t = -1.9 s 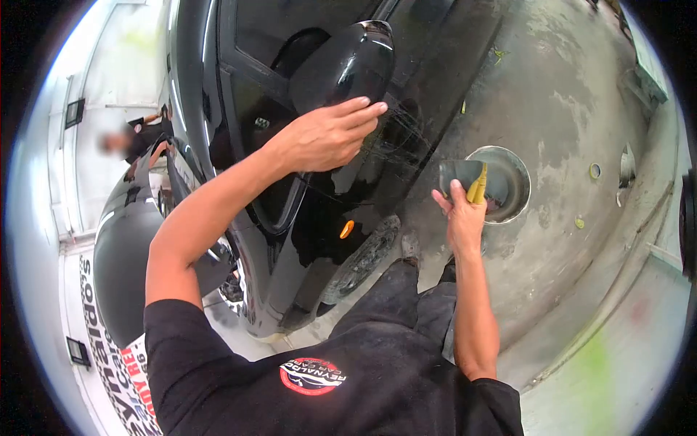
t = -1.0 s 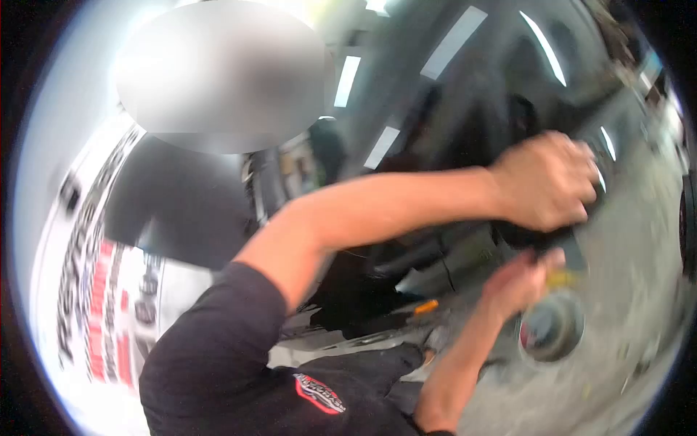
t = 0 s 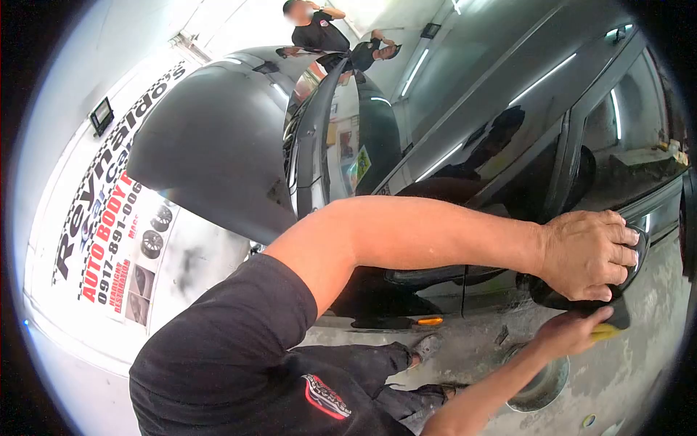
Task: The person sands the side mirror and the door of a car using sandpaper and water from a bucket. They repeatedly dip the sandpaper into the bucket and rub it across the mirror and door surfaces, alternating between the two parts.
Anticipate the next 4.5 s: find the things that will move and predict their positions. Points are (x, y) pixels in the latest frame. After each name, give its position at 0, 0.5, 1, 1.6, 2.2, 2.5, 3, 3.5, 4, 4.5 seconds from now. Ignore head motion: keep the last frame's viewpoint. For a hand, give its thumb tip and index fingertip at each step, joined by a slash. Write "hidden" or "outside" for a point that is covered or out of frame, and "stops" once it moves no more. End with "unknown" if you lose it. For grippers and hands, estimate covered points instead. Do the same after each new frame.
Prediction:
grey sandpaper with yellow pad: (612, 322) (584, 335) (585, 322) (600, 325) (573, 318) (618, 282) (577, 296) (613, 321) (517, 320) (498, 268)
left hand: (603, 301)/(616, 275) (607, 301)/(618, 274) (596, 293)/(618, 276) (592, 294)/(612, 278) (522, 306)/(550, 281) (512, 314)/(543, 282) (525, 293)/(532, 248) (502, 310)/(505, 270) (503, 274)/(507, 230) (498, 294)/(503, 250)
right hand: (614, 306)/(612, 302) (565, 310)/(576, 321) (580, 305)/(575, 298) (606, 314)/(614, 296) (565, 316)/(598, 306) (611, 272)/(636, 253) (579, 281)/(607, 255) (596, 317)/(612, 286) (508, 321)/(521, 286) (515, 263)/(505, 227)

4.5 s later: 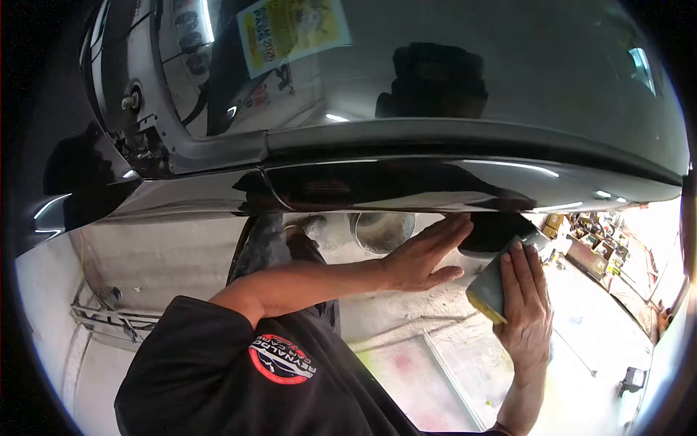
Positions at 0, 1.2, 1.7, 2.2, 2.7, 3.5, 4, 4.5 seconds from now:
grey sandpaper with yellow pad: (491, 288) (483, 247) (467, 243) (475, 257) (492, 318) (463, 345) (466, 340) (472, 323)
left hand: (460, 270)/(468, 222) (405, 281)/(420, 274) (422, 260)/(437, 251) (422, 244)/(437, 237) (510, 274)/(534, 243) (461, 280)/(459, 255) (459, 296)/(472, 268) (436, 293)/(469, 277)
right hand: (504, 291)/(509, 256) (505, 246)/(499, 231) (486, 242)/(481, 230) (498, 260)/(499, 229) (492, 324)/(506, 298) (459, 345)/(463, 334) (456, 337)/(467, 327) (466, 320)/(476, 309)

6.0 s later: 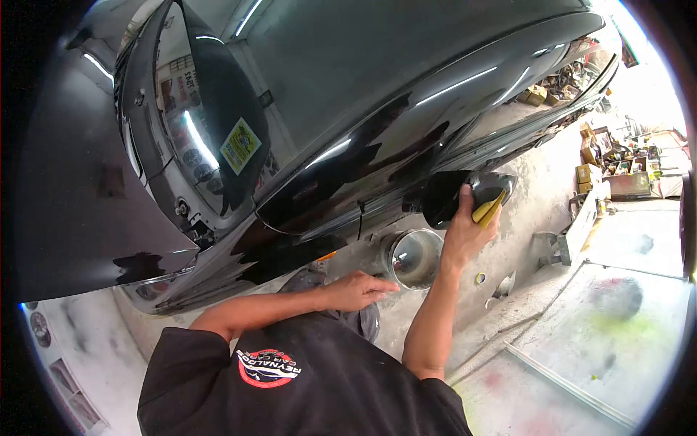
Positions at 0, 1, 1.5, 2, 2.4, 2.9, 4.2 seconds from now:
grey sandpaper with yellow pad: (487, 201) (490, 213) (489, 195) (495, 217) (508, 200) (521, 238) (546, 241)
left hand: (383, 296)/(398, 288) (421, 235)/(435, 227) (418, 238)/(429, 233) (414, 240)/(423, 238) (423, 226)/(433, 223) (467, 238)/(460, 190) (461, 227)/(453, 210)
right hand: (467, 182)/(483, 192) (468, 194)/(480, 205) (467, 181)/(477, 198) (476, 195)/(483, 201) (485, 184)/(491, 194) (520, 232)/(523, 229) (541, 244)/(535, 228)

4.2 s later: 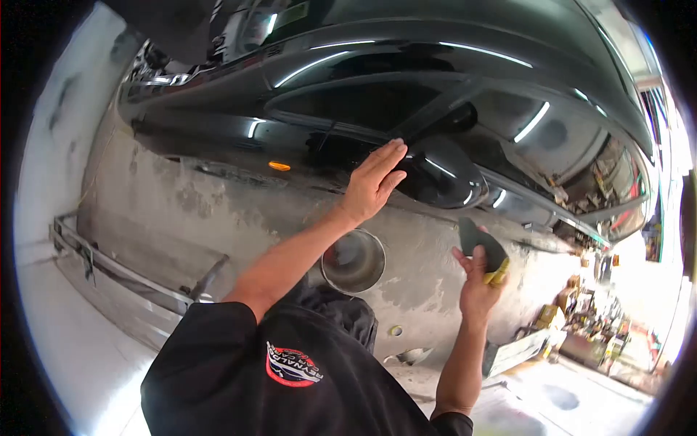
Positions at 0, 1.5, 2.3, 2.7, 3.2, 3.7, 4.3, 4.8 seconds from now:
grey sandpaper with yellow pad: (486, 251) (413, 183) (435, 180) (418, 187) (400, 188) (453, 201) (414, 236) (399, 220)
left hand: (404, 174)/(405, 146) (335, 244)/(334, 231) (388, 187)/(367, 168) (403, 209)/(389, 186) (369, 216)/(360, 195) (414, 197)/(381, 183) (418, 249)/(392, 223) (376, 253)/(347, 225)
right hand: (478, 248)/(480, 231) (431, 183)/(394, 165) (448, 178)/(411, 164) (434, 181)/(395, 171) (418, 179)/(379, 169) (448, 209)/(436, 186) (409, 232)/(400, 219) (392, 228)/(389, 214)

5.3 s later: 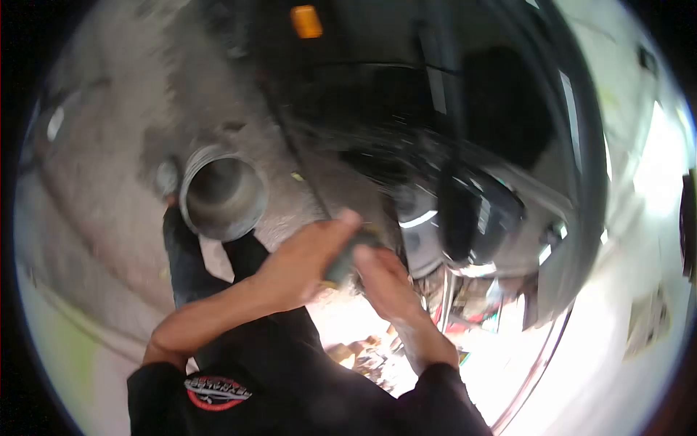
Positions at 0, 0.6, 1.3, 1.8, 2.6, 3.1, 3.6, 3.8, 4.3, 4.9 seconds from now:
grey sandpaper with yellow pad: (348, 257) (432, 203) (448, 220) (449, 186) (434, 168) (449, 239) (449, 224) (455, 227) (455, 259) (455, 259)
left hand: (337, 262)/(352, 218) (443, 200)/(448, 172) (439, 244)/(445, 199) (437, 205)/(452, 163) (418, 191)/(437, 149) (437, 258)/(447, 218) (437, 245)/(442, 205) (440, 243)/(449, 204) (432, 271)/(453, 232) (432, 273)/(451, 239)
right hand: (352, 251)/(337, 249) (493, 270)/(510, 239) (485, 269)/(509, 224) (480, 264)/(513, 225) (481, 268)/(510, 228) (481, 272)/(515, 229) (478, 270)/(516, 224) stops

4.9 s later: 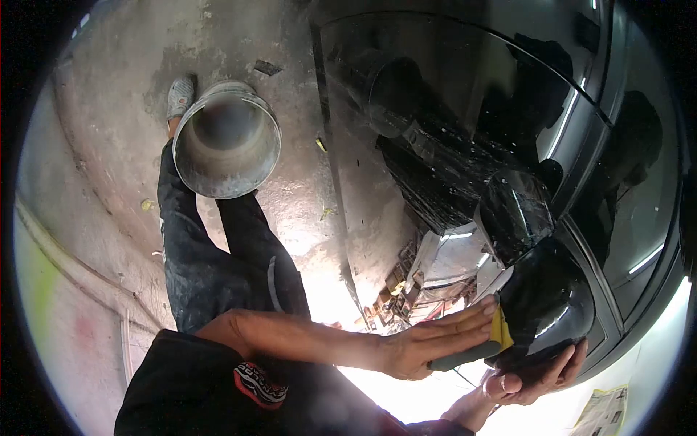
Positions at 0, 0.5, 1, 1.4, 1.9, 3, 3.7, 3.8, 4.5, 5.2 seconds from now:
grey sandpaper with yellow pad: (485, 343) (526, 319) (569, 283) (571, 281) (560, 299) (564, 277) (567, 268) (574, 246) (548, 288) (518, 321)
left hand: (448, 343)/(493, 322) (488, 322)/(542, 295) (540, 299)/(579, 270) (555, 291)/(578, 259) (495, 316)/(582, 273) (542, 292)/(568, 257) (547, 279)/(574, 252) (572, 269)/(583, 244) (483, 318)/(567, 247) (485, 347)/(525, 307)
right hand: (512, 391)/(576, 344) (516, 392)/(574, 342) (514, 391)/(569, 343) (522, 385)/(567, 344) (524, 378)/(569, 345) (512, 379)/(558, 351) (514, 380)/(559, 351) (520, 375)/(567, 344) (518, 379)/(567, 342) (509, 397)/(572, 340)

